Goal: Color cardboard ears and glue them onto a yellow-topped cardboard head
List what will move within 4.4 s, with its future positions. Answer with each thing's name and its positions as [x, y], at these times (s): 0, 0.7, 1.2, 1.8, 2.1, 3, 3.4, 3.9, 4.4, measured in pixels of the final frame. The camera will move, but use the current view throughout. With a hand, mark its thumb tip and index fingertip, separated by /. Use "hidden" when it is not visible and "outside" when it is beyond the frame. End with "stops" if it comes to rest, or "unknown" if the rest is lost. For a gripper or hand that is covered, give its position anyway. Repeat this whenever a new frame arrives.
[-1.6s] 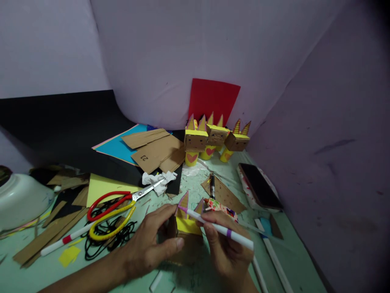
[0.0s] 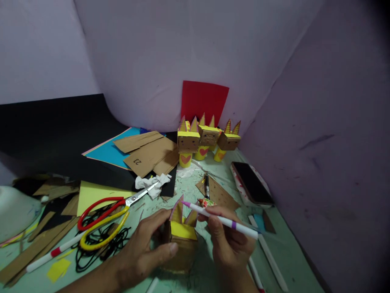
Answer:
yellow-topped cardboard head with ears: [181, 243] [181, 243] [179, 221] [180, 221] [168, 215] [178, 220] [181, 226] [187, 227] [179, 227]
white marker with purple tip: [221, 220] [231, 214] [249, 204] [317, 286] outside outside [207, 224] [210, 232] [206, 232]
left hand: [180, 246]/[187, 217] [180, 246]/[187, 213] [175, 231]/[175, 194] [179, 235]/[177, 194] [170, 218]/[172, 202] [176, 228]/[178, 212] [176, 225]/[178, 208] unknown
right hand: [209, 218]/[205, 214] [217, 211]/[215, 206] [239, 196]/[237, 187] [302, 272]/[295, 248] outside/[292, 288] outside/[312, 292] [177, 250]/[193, 208] [177, 261]/[202, 213] [175, 260]/[200, 214]

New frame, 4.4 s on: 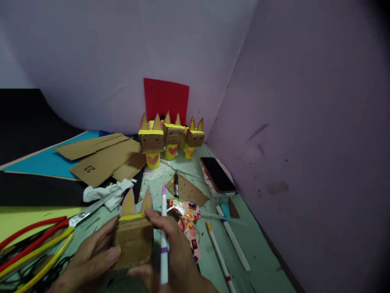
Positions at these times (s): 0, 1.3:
yellow-topped cardboard head with ears: [134, 238] [131, 224]
white marker with purple tip: [164, 236] [258, 236]
left hand: [121, 240]/[128, 210] [127, 230]/[126, 205]
right hand: [126, 282]/[154, 217] [265, 253]/[241, 221]

